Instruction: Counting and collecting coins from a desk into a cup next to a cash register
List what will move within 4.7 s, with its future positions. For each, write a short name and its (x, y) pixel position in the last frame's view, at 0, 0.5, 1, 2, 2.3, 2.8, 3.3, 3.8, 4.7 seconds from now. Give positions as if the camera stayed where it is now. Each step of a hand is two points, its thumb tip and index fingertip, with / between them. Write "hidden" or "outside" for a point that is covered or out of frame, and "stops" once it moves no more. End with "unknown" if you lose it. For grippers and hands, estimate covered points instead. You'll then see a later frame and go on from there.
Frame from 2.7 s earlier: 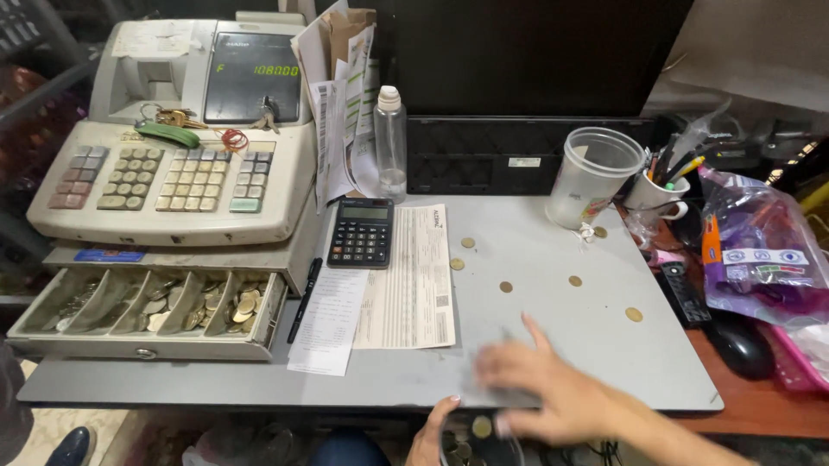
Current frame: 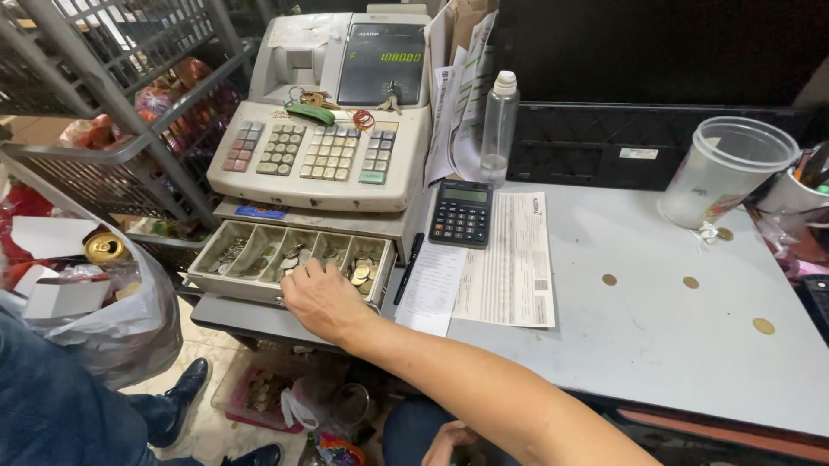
clear plastic cup of coins: hidden hidden (486, 455) (552, 431) (556, 432) (550, 433) (488, 430) (435, 445) (473, 452)
right hand: (290, 294)/(298, 284) (277, 290)/(293, 285) (292, 271)/(314, 264) (595, 413)/(589, 349) (610, 407)/(598, 346) (615, 427)/(573, 378) (424, 381)/(403, 326) (303, 311)/(335, 293) (309, 263)/(339, 258)

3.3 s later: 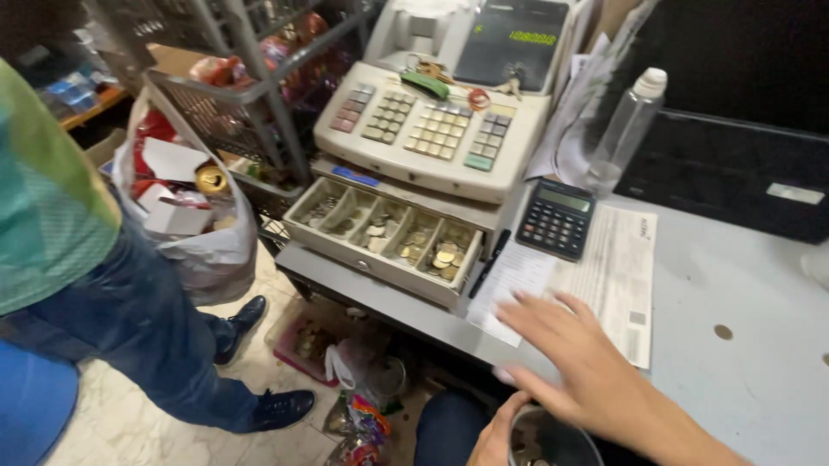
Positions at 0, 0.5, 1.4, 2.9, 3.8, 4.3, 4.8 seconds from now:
clear plastic cup of coins: (553, 443) (493, 438) (528, 458) outside outside outside outside
gold coin: hidden hidden hidden (718, 344) (718, 344) (723, 353) (727, 362)
left hand: (540, 448)/(530, 390) (491, 457)/(475, 384) outside/(504, 405) outside/(623, 409) outside/(624, 412) outside/(629, 410) outside/(619, 410)
right hand: (505, 375)/(496, 314) (384, 270)/(418, 260) (407, 225)/(436, 227) (715, 460)/(689, 411) (700, 401)/(714, 343) (691, 424)/(704, 351) (697, 431)/(719, 367)

